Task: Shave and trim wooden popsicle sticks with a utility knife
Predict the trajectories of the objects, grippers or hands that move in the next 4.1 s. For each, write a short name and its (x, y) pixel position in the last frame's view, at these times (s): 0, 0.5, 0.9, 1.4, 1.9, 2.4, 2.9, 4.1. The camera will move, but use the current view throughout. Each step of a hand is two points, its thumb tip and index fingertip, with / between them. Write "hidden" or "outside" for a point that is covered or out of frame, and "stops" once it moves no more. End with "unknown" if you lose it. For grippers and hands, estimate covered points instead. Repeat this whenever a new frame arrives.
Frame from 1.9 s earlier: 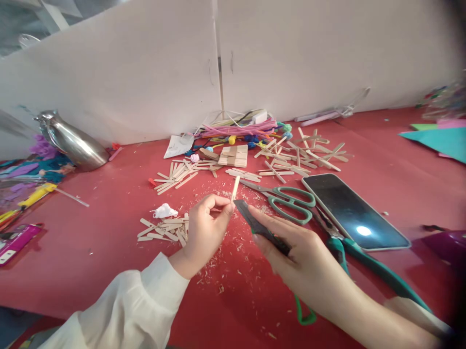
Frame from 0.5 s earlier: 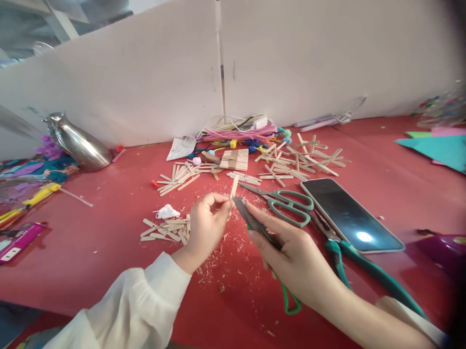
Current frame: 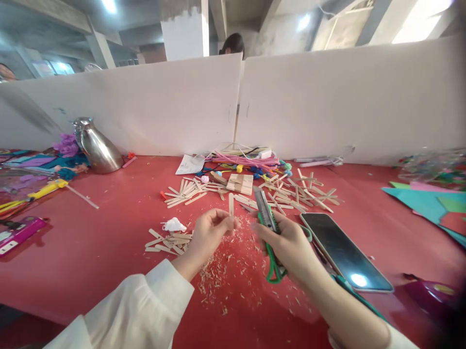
green utility knife: (269, 231) (276, 224) (276, 220) (273, 224) (278, 224) (277, 225) (260, 240) (258, 243)
wooden popsicle stick: (232, 208) (250, 235) (249, 230) (248, 236) (250, 237) (242, 218) (232, 207) (240, 208)
left hand: (236, 217)/(233, 222) (250, 235)/(244, 233) (249, 233)/(248, 232) (248, 234)/(247, 238) (238, 225)/(234, 237) (246, 233)/(245, 236) (233, 219)/(235, 224) (235, 217)/(235, 224)
right hand: (253, 222)/(253, 218) (256, 219)/(260, 217) (258, 218)/(263, 217) (257, 223)/(260, 223) (261, 221)/(265, 218) (260, 224)/(262, 221) (257, 241)/(246, 225) (253, 243)/(246, 233)

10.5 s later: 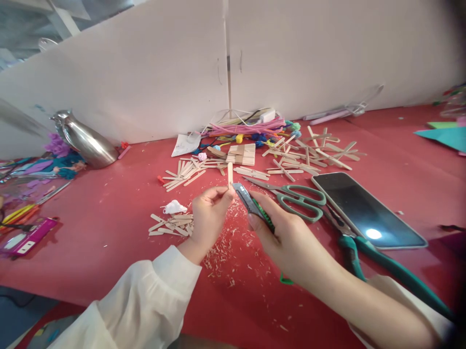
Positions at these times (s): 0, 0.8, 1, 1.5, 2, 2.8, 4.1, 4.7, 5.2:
green utility knife: (261, 214) (261, 215) (263, 213) (273, 204) (267, 207) (279, 199) (270, 210) (299, 227) (296, 290)
wooden popsicle stick: (230, 177) (240, 181) (240, 181) (221, 174) (235, 185) (241, 196) (246, 225) (249, 216) (258, 231)
left hand: (234, 190)/(234, 196) (238, 194)/(240, 197) (237, 193)/(239, 198) (230, 185)/(230, 186) (246, 198)/(241, 205) (229, 186)/(227, 198) (251, 207)/(248, 225) (238, 221)/(242, 226) (248, 231)/(249, 237)
right hand: (253, 217)/(243, 197) (263, 218)/(248, 195) (262, 217)/(246, 194) (260, 207)/(257, 199) (248, 207)/(256, 205) (261, 201)/(266, 198) (251, 211)/(254, 202) (282, 232)/(279, 199) (297, 290)/(271, 242)

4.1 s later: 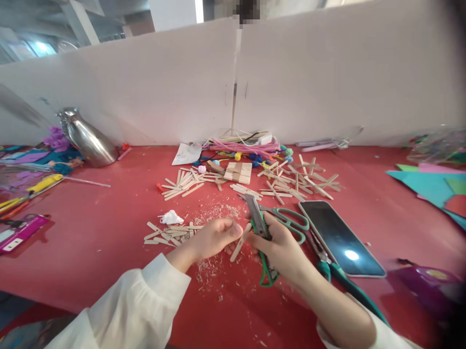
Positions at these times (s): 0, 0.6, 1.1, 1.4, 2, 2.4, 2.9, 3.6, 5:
green utility knife: (261, 233) (285, 251) (279, 308) (276, 306) (271, 297) (270, 295) (268, 293) (286, 292) (258, 252)
wooden popsicle stick: (240, 244) (242, 235) (249, 250) (252, 252) (251, 249) (250, 249) (251, 248) (251, 249) (246, 248)
left hand: (246, 229)/(241, 244) (232, 238)/(235, 243) (241, 249)/(241, 254) (241, 247)/(240, 251) (242, 248)/(239, 251) (240, 246)/(241, 251) (240, 244)/(242, 251) (239, 244)/(241, 251) (242, 244)/(240, 255)
right hand: (245, 231)/(248, 223) (270, 254)/(270, 222) (279, 308)/(260, 262) (275, 303)/(259, 260) (273, 295)/(258, 256) (273, 298)/(255, 256) (271, 295)/(254, 255) (287, 295)/(264, 253) (285, 276)/(267, 280)

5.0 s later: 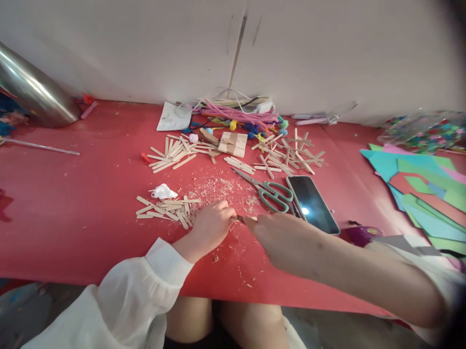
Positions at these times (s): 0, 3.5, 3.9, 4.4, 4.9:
green utility knife: (251, 222) (293, 243) (287, 263) (284, 270) (281, 264)
wooden popsicle stick: (238, 218) (243, 226) (237, 244) (237, 242) (238, 235)
left hand: (235, 215)/(231, 224) (233, 221)/(231, 229) (227, 223)/(232, 228) (245, 263)/(241, 230) (234, 251)/(237, 244)
right hand: (274, 241)/(256, 243) (292, 242)/(266, 213) (282, 259)/(263, 231) (284, 274)/(263, 244) (282, 263)/(258, 241)

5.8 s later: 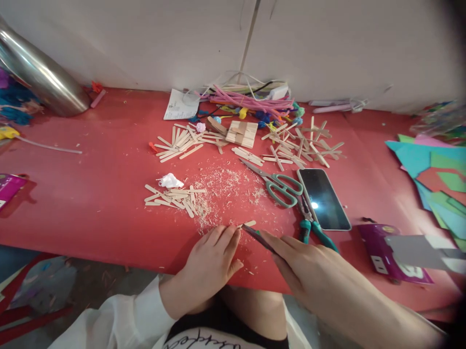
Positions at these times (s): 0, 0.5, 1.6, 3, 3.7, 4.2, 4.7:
green utility knife: (271, 248) (263, 245) hidden (263, 241) (275, 237) (275, 245) (272, 247)
right hand: (283, 256)/(252, 231) (291, 265)/(256, 240) unknown

